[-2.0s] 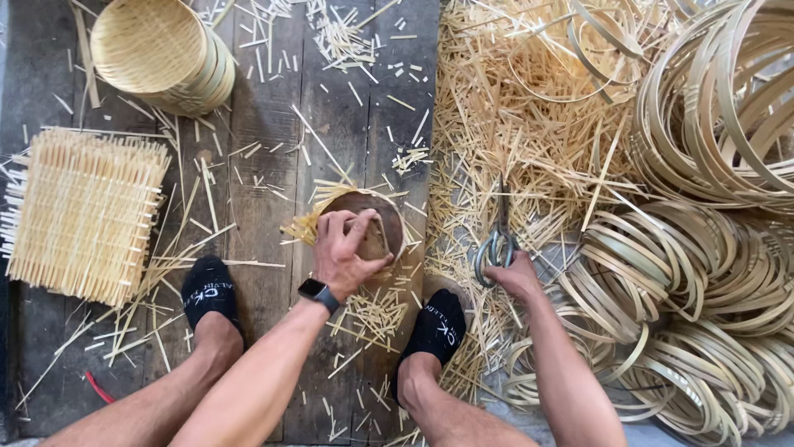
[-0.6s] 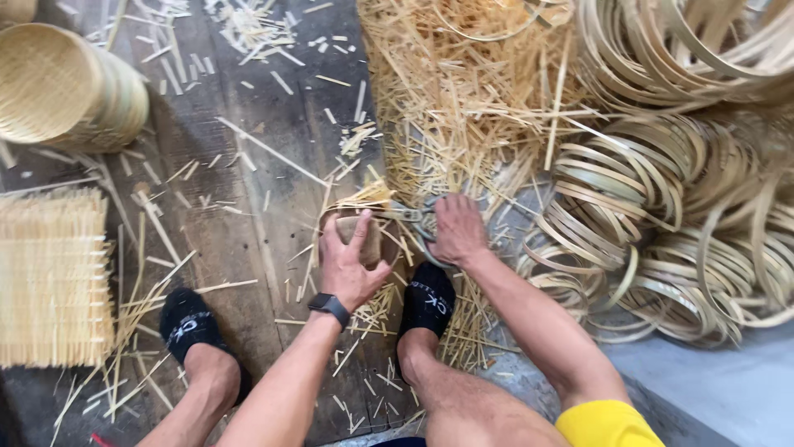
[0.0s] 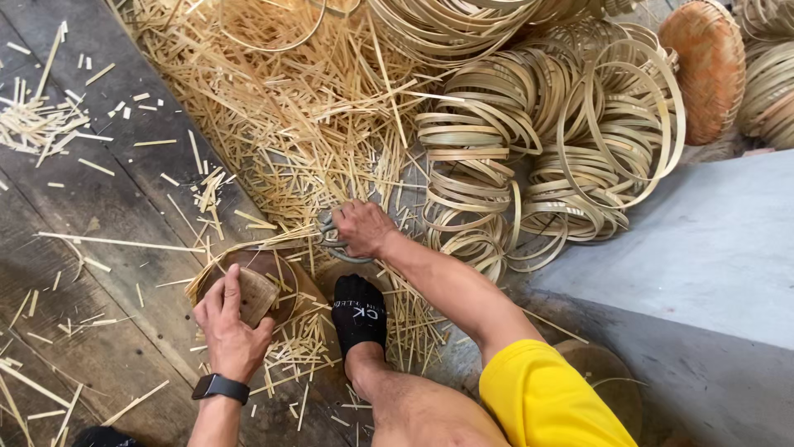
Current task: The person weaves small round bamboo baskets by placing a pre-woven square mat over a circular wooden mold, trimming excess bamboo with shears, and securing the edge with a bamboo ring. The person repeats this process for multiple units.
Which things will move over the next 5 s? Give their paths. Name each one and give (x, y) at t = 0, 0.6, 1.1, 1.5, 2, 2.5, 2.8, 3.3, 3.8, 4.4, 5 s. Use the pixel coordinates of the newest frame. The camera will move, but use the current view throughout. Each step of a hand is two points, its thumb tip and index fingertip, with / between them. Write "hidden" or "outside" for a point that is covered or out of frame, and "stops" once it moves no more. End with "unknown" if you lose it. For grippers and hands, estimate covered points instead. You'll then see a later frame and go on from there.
large metal shears: (319, 231) (297, 241) (300, 238) (295, 244) (304, 245) (309, 247) (348, 197) (362, 187) stops
round wooden mold with block handle: (252, 292) (254, 287) (252, 294) (252, 300) (248, 310) (248, 309) (256, 308) (279, 300) (262, 299) (255, 285) (250, 285)
small round woven bamboo basket: (248, 288) (248, 281) (243, 294) (244, 301) (239, 311) (237, 314) (255, 307) (277, 298) (264, 296) (261, 285) (246, 285)
left hand: (267, 322)/(231, 265) (283, 303)/(257, 266) (272, 326)/(276, 291) (280, 315)/(224, 276) (267, 335)/(242, 279) (266, 344)/(265, 283) (210, 283)/(202, 283) (261, 261)/(252, 257) (215, 298)/(206, 297) (224, 322)/(229, 313) (234, 325)/(227, 314)
right hand: (348, 232)/(345, 220) (332, 245)/(329, 216) (336, 220)/(338, 216) (331, 235)/(328, 220) (340, 234)/(342, 229) (348, 233)/(350, 233) (367, 215)/(383, 190) (302, 265)/(306, 261) (298, 276)/(308, 266) (293, 279)/(295, 280) (296, 266)/(316, 281)

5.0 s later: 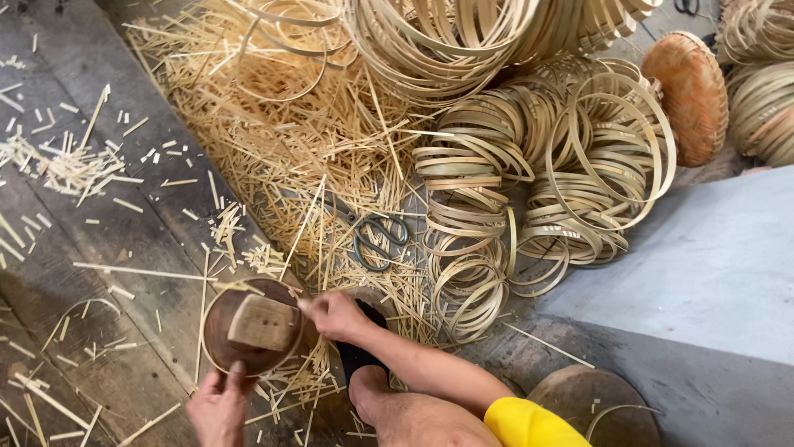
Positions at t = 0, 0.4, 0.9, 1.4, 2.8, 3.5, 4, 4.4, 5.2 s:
round wooden mold with block handle: (256, 327) (266, 315) (262, 317) (269, 318) (271, 369) (203, 373) (196, 370) (196, 370) hidden
small round woven bamboo basket: (252, 327) (254, 313) (252, 316) (259, 316) (148, 320) outside outside hidden hidden
woven bamboo mat: outside outside outside outside outside outside outside outside (183, 378)
left hand: (239, 367)/(233, 356) (238, 319)/(238, 300) (233, 307)/(231, 295) (235, 303)/(235, 296) (153, 359)/(145, 354) (172, 357)/(156, 356) outside (148, 446)/(151, 421) (190, 385)/(184, 378)
right hand: (300, 306)/(319, 321) (263, 346)/(293, 288) (266, 340)/(286, 293) (273, 338)/(295, 293) (324, 345)/(322, 317) (277, 317)/(283, 322) (299, 312)/(298, 318) (289, 288)/(273, 305) (261, 317)/(272, 308)

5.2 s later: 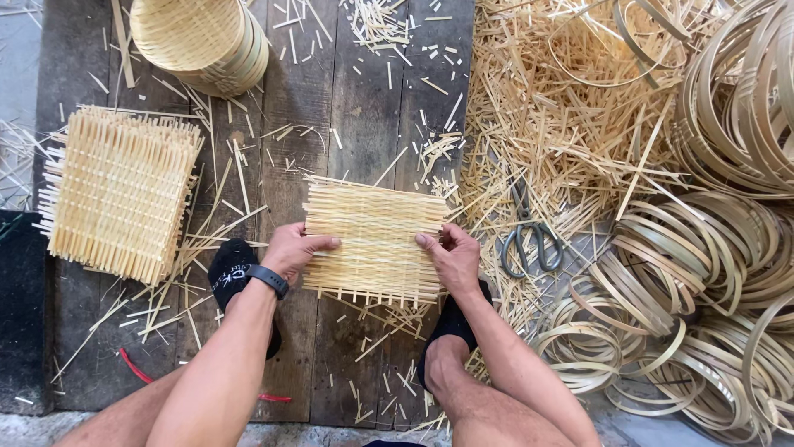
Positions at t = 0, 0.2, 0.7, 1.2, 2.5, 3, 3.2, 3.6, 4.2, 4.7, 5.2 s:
woven bamboo mat: (373, 241) (374, 240) (371, 235) (398, 236) stops
thin bamboo ring: hidden hidden hidden hidden (604, 272) (498, 406) (479, 397) (471, 384) (431, 278) (422, 280) (416, 252)
left hand: (337, 242)/(332, 233) (335, 239)/(331, 229) (333, 237)/(324, 224) (313, 203)/(285, 187) (511, 232)/(537, 230) (521, 330)/(503, 294) (468, 241)/(477, 300) (402, 217)/(402, 297) (359, 191)/(379, 222) (395, 201)/(373, 228) (363, 180)/(346, 217)
right hand: (418, 237)/(428, 237) (422, 241)/(430, 228) (419, 238)/(429, 224) (717, 322)/(733, 327) (701, 290)/(683, 262) (513, 317)/(512, 292) (460, 348)/(462, 326) (430, 326)/(429, 314) (536, 228)/(495, 235) (481, 213)/(509, 263) (492, 192)/(506, 236)

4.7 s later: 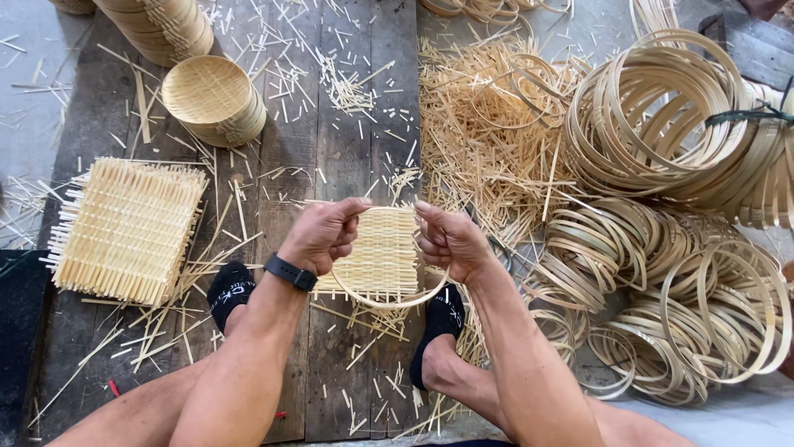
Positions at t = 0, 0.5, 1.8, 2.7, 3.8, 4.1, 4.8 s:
thin bamboo ring: (390, 255) (383, 243) (357, 254) (358, 254) (367, 251) (364, 256) (373, 252)
left hand: (366, 199)/(352, 218) (341, 193)/(330, 218) (323, 245)/(317, 242) (322, 244)/(318, 240) (365, 215)/(364, 215) (362, 217)/(363, 218) (371, 257)/(373, 250)
right hand: (423, 201)/(446, 234) (429, 195)/(443, 225) (393, 248)/(398, 243) (395, 251)/(398, 246) (358, 260)/(360, 233) (372, 219)/(369, 219) (496, 209)/(500, 203)

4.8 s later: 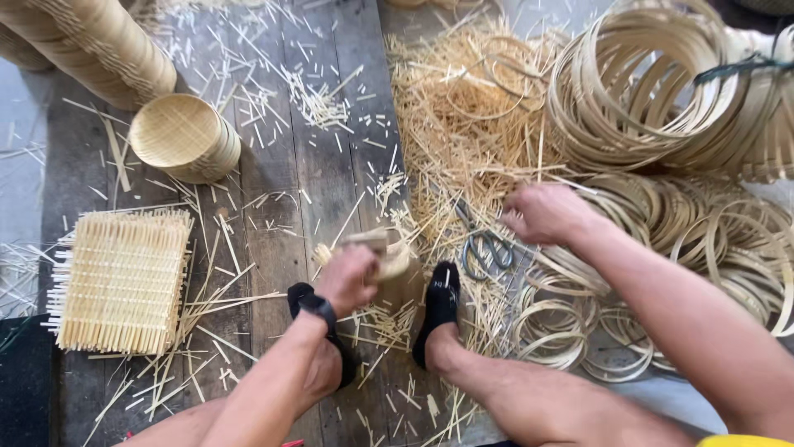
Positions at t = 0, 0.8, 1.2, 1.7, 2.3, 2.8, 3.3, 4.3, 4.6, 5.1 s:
large metal shears: (480, 241) (492, 272) (470, 283) (453, 268) (443, 263) stops
round wooden mold with block handle: (370, 252) (383, 266) (387, 267) (390, 273) (397, 274) (391, 279) stops
woven bamboo mat: (372, 263) (379, 262) (384, 262) (387, 267) (395, 271) (391, 276) (387, 279) stops
thin bamboo ring: (373, 268) (382, 264) (386, 265) (390, 271) (396, 273) (391, 278) (386, 279) stops
left hand: (371, 275)/(372, 268) (400, 291)/(388, 252) (408, 297)/(381, 244) (414, 296)/(389, 248) (402, 298)/(390, 246) (389, 304)/(401, 256) (398, 312)/(409, 278) (397, 305)/(399, 256) (404, 297)/(387, 255) (402, 301)/(397, 266)
right hand: (505, 222)/(510, 212) (486, 292)/(488, 286) (467, 301)/(489, 283) (467, 274)/(476, 270) (465, 285)/(471, 268) (458, 276)/(467, 275) (464, 276)/(473, 269) (451, 281)/(467, 266) (462, 276)/(467, 273) (460, 276)/(466, 272)

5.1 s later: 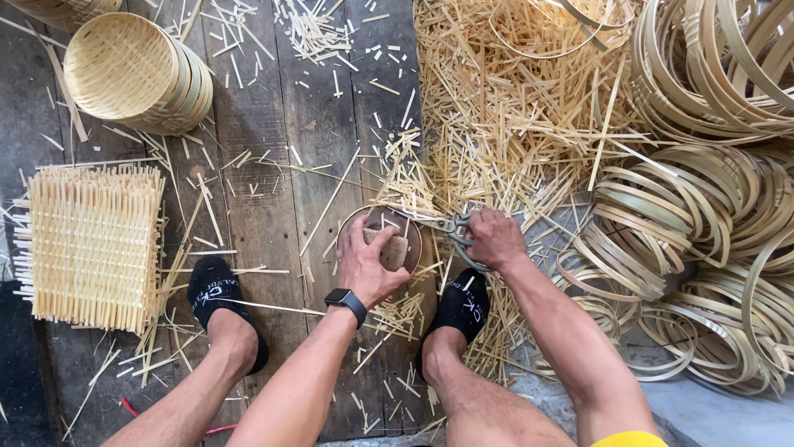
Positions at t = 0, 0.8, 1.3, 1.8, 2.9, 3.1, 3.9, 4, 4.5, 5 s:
large metal shears: (447, 226) (440, 223) (507, 204) (519, 205) stops
round wooden mold with block handle: (381, 247) (377, 248) (377, 251) (403, 254) (397, 230) (391, 230) (386, 219) (392, 227) (406, 230) (414, 242)
woven bamboo mat: (380, 246) (377, 246) (379, 248) (405, 252) (398, 233) (393, 232) (380, 220) (381, 227) (391, 227) (379, 233)
thin bamboo ring: (380, 246) (377, 246) (379, 248) (405, 252) (398, 233) (393, 232) (380, 220) (381, 227) (391, 227) (379, 233)
left hand: (401, 273)/(394, 232) (398, 272)/(390, 218) (361, 212)/(351, 207) (399, 210)/(394, 207) (370, 243)/(374, 241) (376, 249)/(380, 245) (363, 244)/(351, 217) (361, 251)/(353, 218) (375, 224)/(373, 205) (348, 209)/(368, 202)
right hand: (471, 233)/(479, 228) (453, 234)/(467, 224) (497, 245)/(536, 212) (435, 227)/(440, 227) (430, 252)/(426, 250) (418, 250)/(418, 251) (419, 232)/(426, 223) (416, 239)/(442, 204) (400, 234)/(428, 205) (411, 246)/(427, 218)

